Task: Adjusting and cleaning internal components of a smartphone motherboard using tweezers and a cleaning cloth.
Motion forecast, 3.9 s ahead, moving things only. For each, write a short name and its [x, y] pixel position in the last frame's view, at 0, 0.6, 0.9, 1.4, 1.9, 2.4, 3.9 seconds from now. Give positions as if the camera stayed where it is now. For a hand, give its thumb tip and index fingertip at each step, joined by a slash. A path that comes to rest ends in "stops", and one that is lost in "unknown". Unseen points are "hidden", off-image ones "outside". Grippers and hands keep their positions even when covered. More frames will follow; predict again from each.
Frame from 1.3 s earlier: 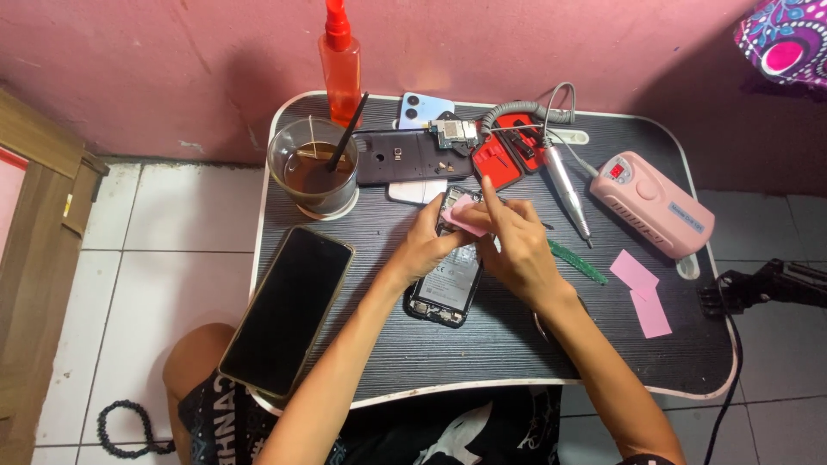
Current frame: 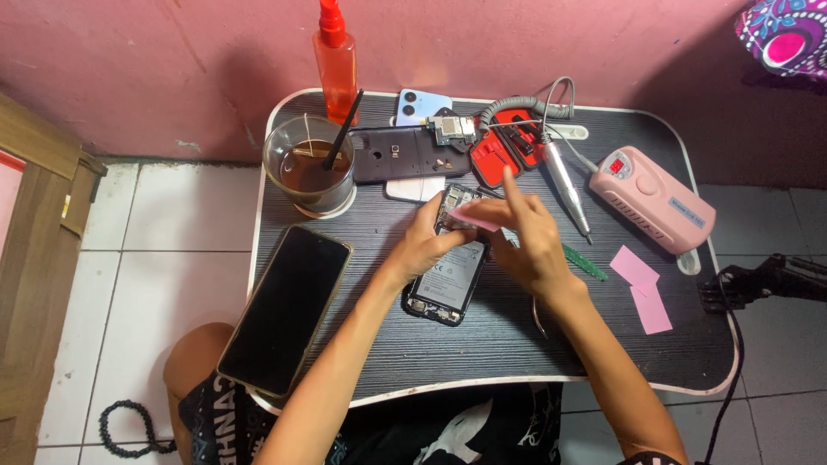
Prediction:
small pink cleaning cloth: [474, 220] [487, 225] [479, 216] [485, 216] [487, 212] [490, 217] [504, 223]
right hand: [484, 215]/[507, 171] [504, 226]/[487, 184] [497, 209]/[490, 172] [501, 218]/[487, 181] [509, 209]/[506, 177] [506, 224]/[495, 183] [529, 222]/[511, 188]

